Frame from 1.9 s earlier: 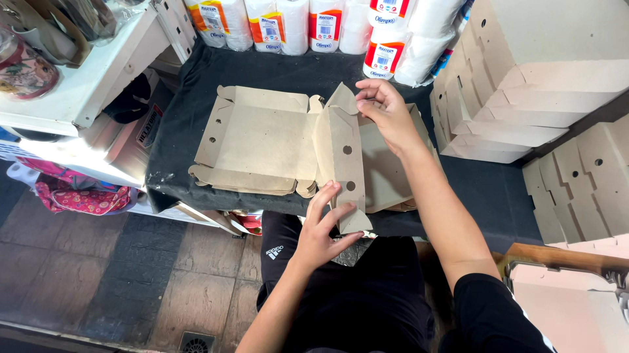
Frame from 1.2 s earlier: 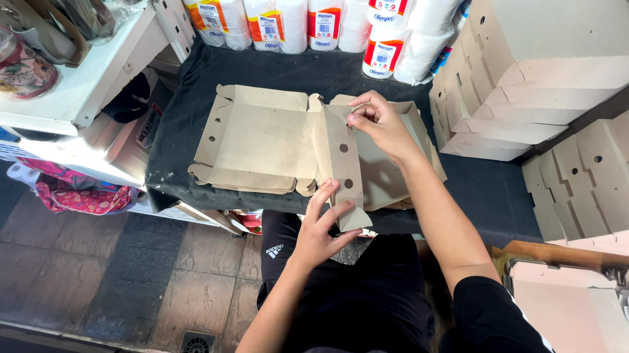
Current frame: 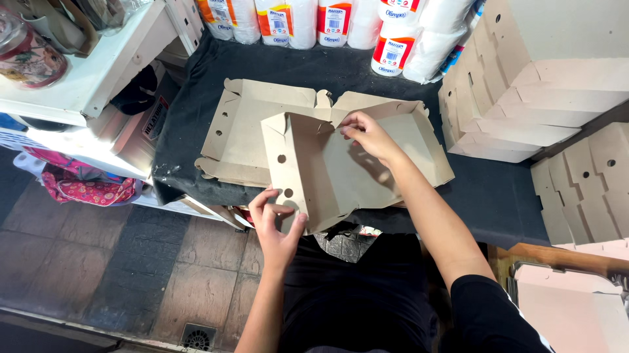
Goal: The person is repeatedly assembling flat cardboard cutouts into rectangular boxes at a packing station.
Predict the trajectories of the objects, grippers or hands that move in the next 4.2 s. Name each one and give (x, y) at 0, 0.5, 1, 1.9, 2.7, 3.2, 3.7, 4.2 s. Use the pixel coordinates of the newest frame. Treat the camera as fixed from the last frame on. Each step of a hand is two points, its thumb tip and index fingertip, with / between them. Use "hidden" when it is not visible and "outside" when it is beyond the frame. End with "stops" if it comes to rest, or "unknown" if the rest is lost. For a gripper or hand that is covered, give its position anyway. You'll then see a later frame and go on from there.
left hand: (306, 215)/(291, 214) (271, 212)/(257, 208) (258, 227)/(248, 217) (264, 213)/(252, 204) (287, 206)/(274, 190) (302, 204)/(290, 184) (289, 199)/(277, 182) (271, 190)/(261, 170)
right hand: (344, 129)/(341, 124) (325, 139)/(326, 127) (318, 133)/(319, 124) (329, 135)/(321, 136) (337, 128)/(334, 130) (337, 130)/(336, 125) (340, 122)/(336, 118) (420, 139)/(420, 131)

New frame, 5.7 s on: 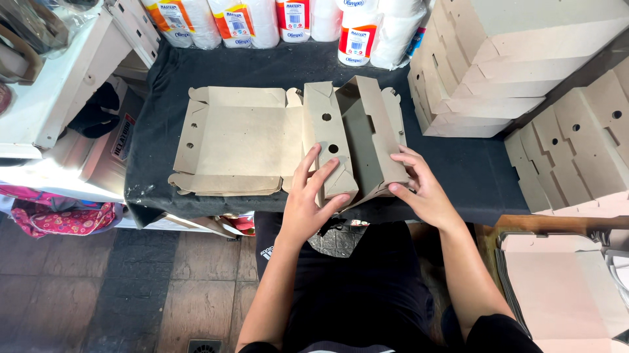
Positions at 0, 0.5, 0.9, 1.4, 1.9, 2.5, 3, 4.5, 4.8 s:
brown cardboard pizza box: (356, 142) (344, 139) (328, 142) (298, 148) (283, 172) (330, 129) (432, 59) outside (533, 1)
left hand: (349, 196)/(337, 160) (353, 197)/(341, 157) (363, 209)/(336, 159) (310, 194)/(274, 174) (251, 215)/(219, 202) (297, 199)/(261, 177) (385, 138)/(346, 106) (505, 27)/outside (500, 21)/outside
right hand: (388, 184)/(391, 157) (366, 194)/(366, 163) (346, 206)/(344, 169) (324, 224)/(317, 204) (325, 254)/(317, 238) (404, 191)/(417, 169) (487, 145)/(530, 118) (601, 24)/(607, 26) (607, 23)/outside

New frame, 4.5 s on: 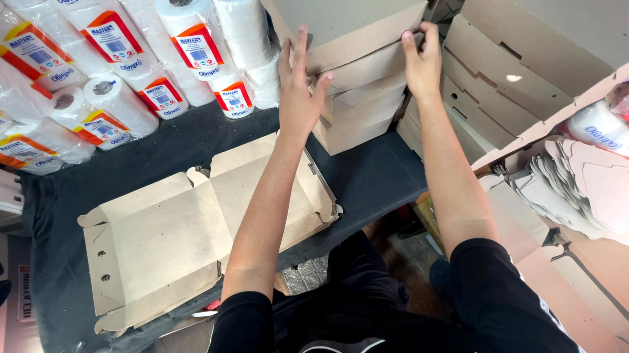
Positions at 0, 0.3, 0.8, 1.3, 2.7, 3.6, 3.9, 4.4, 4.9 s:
brown cardboard pizza box: (349, 24) (351, 24) (354, 27) (358, 34) (352, 15) stops
left hand: (332, 68)/(301, 30) (327, 63)/(315, 35) (316, 63)/(319, 37) (322, 73)/(316, 28) (285, 225)/(290, 220) (265, 222)/(271, 217) (269, 219)/(274, 214) (273, 220)/(279, 215) (277, 224)/(281, 219)
right hand: (406, 32)/(412, 30) (409, 31)/(431, 14) (412, 37)/(419, 24) (390, 82)/(409, 58) (328, 208)/(325, 199) (305, 197)/(308, 182) (294, 205)/(301, 177) stops

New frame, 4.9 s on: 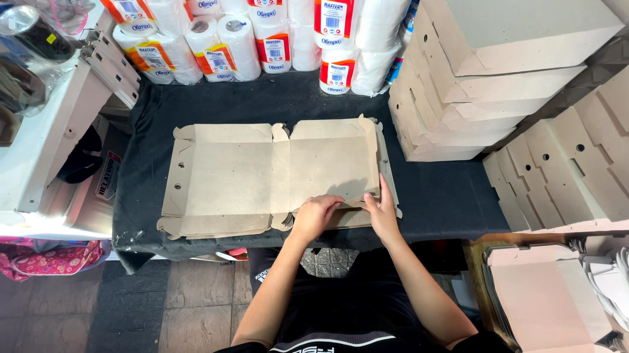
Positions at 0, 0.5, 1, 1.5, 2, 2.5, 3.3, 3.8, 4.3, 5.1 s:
brown cardboard pizza box: (281, 176) (277, 172) (275, 171) (283, 179) (310, 184) (317, 188) (312, 185) (311, 184) (313, 182) (319, 182)
left hand: (338, 204)/(343, 202) (291, 223)/(290, 199) (281, 223)/(270, 203) (270, 224)/(272, 220) (308, 226)/(308, 218) (317, 232)/(321, 223) (316, 234)/(326, 216) (317, 234)/(328, 218) (309, 230)/(327, 216) (264, 231)/(260, 225)
right hand: (365, 193)/(380, 172) (360, 196)/(371, 183) (363, 196)/(375, 179) (390, 187)/(387, 181) (333, 220)/(331, 206) (328, 217)/(324, 211) (317, 224)/(323, 210) (319, 223)/(325, 201) (319, 223)/(326, 204) (333, 218)/(335, 209)

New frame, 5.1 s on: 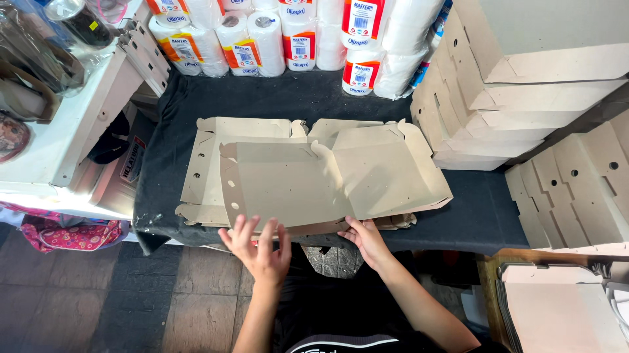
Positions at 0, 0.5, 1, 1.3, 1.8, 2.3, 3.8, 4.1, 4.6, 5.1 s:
brown cardboard pizza box: (336, 181) (334, 179) (340, 180) (339, 177) (344, 177) (353, 177) (354, 181) stops
left hand: (279, 225)/(276, 219) (284, 223)/(264, 208) (329, 230)/(314, 196) (345, 231)/(346, 200) (350, 220)/(358, 197) (363, 231)/(362, 200) (366, 252)/(365, 214) (370, 257)/(369, 218) stops
right hand: (347, 218)/(349, 210) (351, 223)/(351, 221) (357, 234)/(358, 250) (364, 231)/(359, 219) (354, 243)/(357, 228) (358, 235)/(356, 221) (352, 132)/(345, 125) (352, 122)/(348, 110) (350, 141)/(350, 106) (345, 141)/(341, 126)

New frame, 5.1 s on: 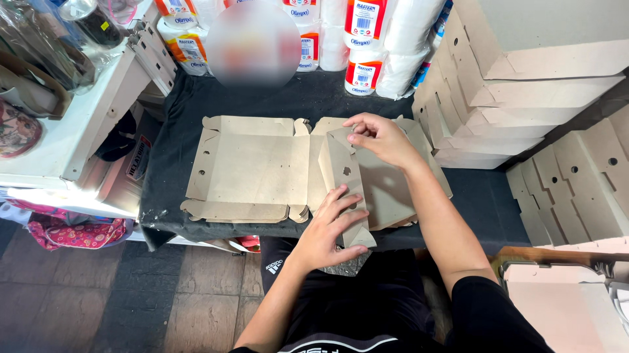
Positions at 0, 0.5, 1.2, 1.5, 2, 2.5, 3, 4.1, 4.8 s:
brown cardboard pizza box: (362, 178) (357, 182) (348, 189) (343, 194) (342, 189) (329, 172) (319, 171) (320, 178) (323, 181)
left hand: (370, 250)/(369, 214) (359, 251)/(358, 218) (324, 258)/(334, 245) (309, 258)/(317, 251) (287, 246)/(284, 242) (268, 217)/(265, 213) (259, 200)/(246, 192) (281, 218)/(275, 211) (278, 182)/(296, 179)
right hand: (349, 138)/(344, 123) (341, 140)/(335, 130) (345, 153)/(339, 134) (336, 161)/(330, 138) (329, 143)/(328, 138) (318, 123)/(312, 116) (317, 132)/(306, 121) (315, 150)/(303, 144) (329, 165)/(304, 155)

